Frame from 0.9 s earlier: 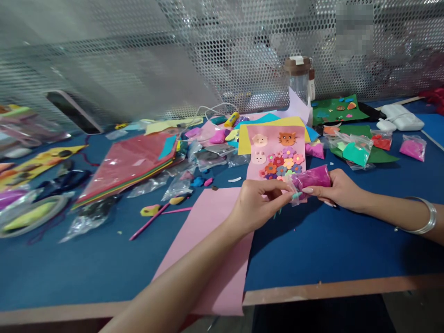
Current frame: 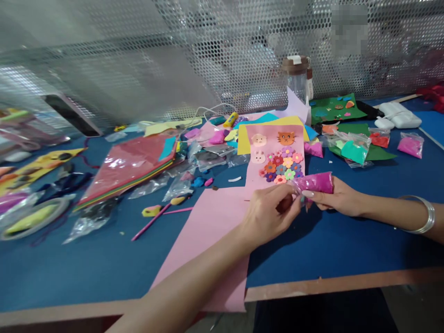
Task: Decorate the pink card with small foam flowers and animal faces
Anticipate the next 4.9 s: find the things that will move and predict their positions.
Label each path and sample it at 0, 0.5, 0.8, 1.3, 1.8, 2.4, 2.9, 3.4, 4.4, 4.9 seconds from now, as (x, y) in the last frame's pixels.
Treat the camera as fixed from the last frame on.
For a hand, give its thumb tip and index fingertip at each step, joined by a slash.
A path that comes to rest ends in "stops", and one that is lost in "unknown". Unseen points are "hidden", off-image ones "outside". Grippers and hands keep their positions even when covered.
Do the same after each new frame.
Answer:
clear bag of magenta clay: (314, 184) (320, 164) (320, 164) (319, 165) (319, 165) (320, 164) (320, 163) (320, 163) (320, 164) (318, 166)
left hand: (300, 197)/(299, 203) (272, 167)/(270, 174) (277, 167)/(270, 188) (264, 162)/(265, 149) (278, 168)/(283, 167) (294, 180)/(295, 178) (300, 184)/(302, 183) (301, 184)/(303, 182) (303, 211)/(304, 191) (282, 184)/(291, 179)
right hand: (303, 196)/(306, 205) (312, 163)/(316, 185) (314, 162)/(315, 183) (312, 163)/(316, 183) (313, 162)/(315, 185) (314, 162)/(315, 183) (313, 161)/(313, 182) (313, 161)/(313, 182) (313, 160)/(312, 183) (311, 165)/(312, 186)

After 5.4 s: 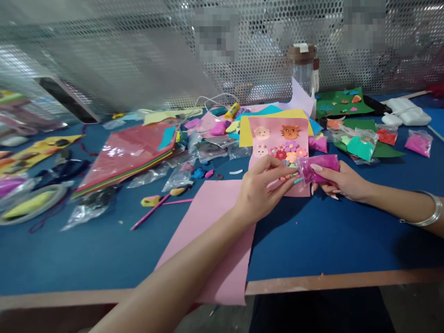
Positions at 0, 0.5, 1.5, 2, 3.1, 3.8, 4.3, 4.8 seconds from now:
clear bag of magenta clay: (319, 167) (318, 174) (325, 184) (318, 194) (316, 197) (316, 195) (319, 192) (316, 197)
left hand: (296, 177)/(297, 171) (295, 177)/(290, 186) (312, 193)/(307, 196) (298, 186)/(299, 189) (303, 196)/(304, 193) (301, 195)/(307, 192) (296, 174)/(295, 176) (299, 187)/(305, 180)
right hand: (311, 166)/(314, 190) (310, 176)/(311, 201) (314, 194)/(300, 207) (310, 191)/(311, 196) (312, 199)/(311, 196) (303, 210)/(318, 202) (309, 186)/(331, 201) (307, 199)/(333, 203)

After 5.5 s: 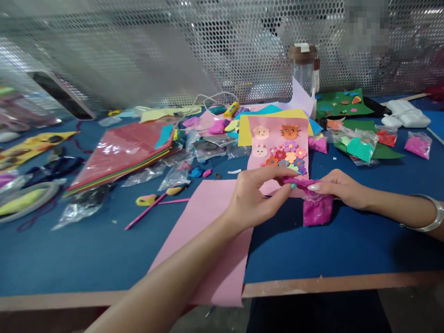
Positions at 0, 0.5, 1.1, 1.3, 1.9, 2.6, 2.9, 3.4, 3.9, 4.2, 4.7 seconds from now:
clear bag of magenta clay: (317, 207) (318, 209) (317, 209) (316, 209) (316, 210) (316, 214) (317, 216) (317, 214) (319, 214) (326, 215) (329, 212)
small piece of magenta clay: (294, 182) (296, 185) (278, 167) (262, 154) (291, 187) (267, 174) (255, 168) (267, 182) (279, 194) (279, 198) (283, 203)
left hand: (290, 184)/(298, 177) (295, 186)/(304, 182) (272, 166)/(283, 159) (263, 157)/(269, 152) (304, 188)/(307, 183) (275, 159)/(259, 182) (258, 162)/(256, 161) (269, 181)/(275, 187) (291, 200)/(305, 192) (292, 206)/(307, 196) (295, 218)/(318, 202)

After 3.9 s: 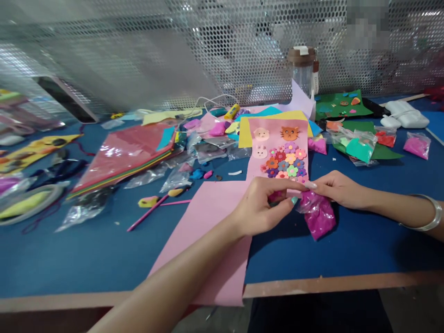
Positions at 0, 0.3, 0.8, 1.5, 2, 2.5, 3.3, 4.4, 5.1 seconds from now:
clear bag of magenta clay: (318, 215) (325, 216) (328, 212) (327, 209) (317, 194) (306, 179) (220, 152) stops
small piece of magenta clay: (279, 195) (279, 199) (283, 204) (295, 207) (274, 183) (265, 178) (301, 185) (300, 185) (303, 174)
left hand: (291, 200)/(305, 193) (291, 206)/(307, 197) (295, 219)/(318, 203) (320, 211)/(324, 210) (303, 187)/(296, 184) (292, 173)/(289, 178) (294, 181)/(305, 165) (292, 176)/(298, 174) (289, 173)/(290, 166)
right hand: (307, 186)/(328, 197) (306, 184)/(330, 196) (309, 183)/(333, 194) (310, 180)/(315, 200) (303, 202)/(327, 203) (303, 191)/(309, 194) (301, 191)/(299, 195) (302, 193)/(303, 201) (309, 177)/(309, 185)

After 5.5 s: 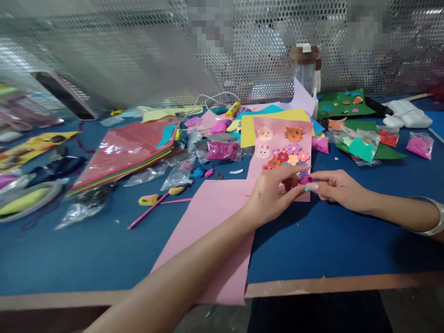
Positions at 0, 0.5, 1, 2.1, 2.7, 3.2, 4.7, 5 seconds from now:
small piece of magenta clay: (305, 180) (303, 181) (307, 186) (313, 189) (306, 190) (309, 189) (312, 186) (312, 185)
left hand: (307, 185)/(310, 169) (294, 169)/(293, 177) (308, 191)/(311, 180) (310, 193)/(309, 183) (303, 200)/(315, 181) (308, 193)/(302, 194) (308, 194)/(307, 189) (309, 196)/(307, 190)
right hand: (306, 187)/(306, 194) (306, 190)/(300, 194) (308, 177)/(321, 200) (309, 180)/(318, 200) (306, 187)/(309, 198) (304, 200)/(307, 202) (307, 192)/(307, 199) (306, 194)/(308, 199)

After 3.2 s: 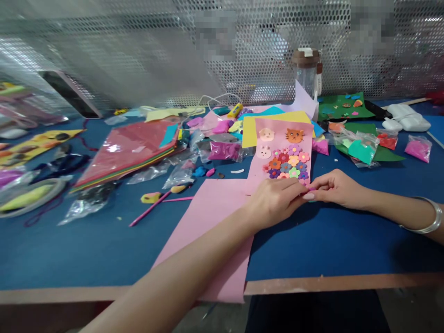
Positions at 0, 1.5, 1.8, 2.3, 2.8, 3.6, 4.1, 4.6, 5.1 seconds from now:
pink card with flowers and animal faces: (282, 159) (282, 159) (282, 159) (282, 159) (282, 159) (281, 158) (283, 159) (290, 173) (290, 173)
small piece of magenta clay: (309, 189) (312, 186) (312, 186) (309, 174) (311, 174) (305, 192) (306, 199) (306, 206) (306, 209)
left hand: (308, 193)/(302, 194) (308, 193)/(307, 189) (309, 196)/(307, 190) (295, 178)/(297, 179) (295, 176)/(295, 174) (263, 150)/(262, 149) (253, 145)/(254, 148) (261, 150)/(261, 151) (272, 159)/(270, 162)
right hand: (304, 200)/(306, 203) (307, 192)/(307, 199) (306, 194)/(307, 200) (314, 171)/(314, 177) (314, 167)/(329, 183) (309, 188)/(308, 197) (311, 195)/(315, 204) (311, 203)/(312, 209) (313, 205)/(308, 208)

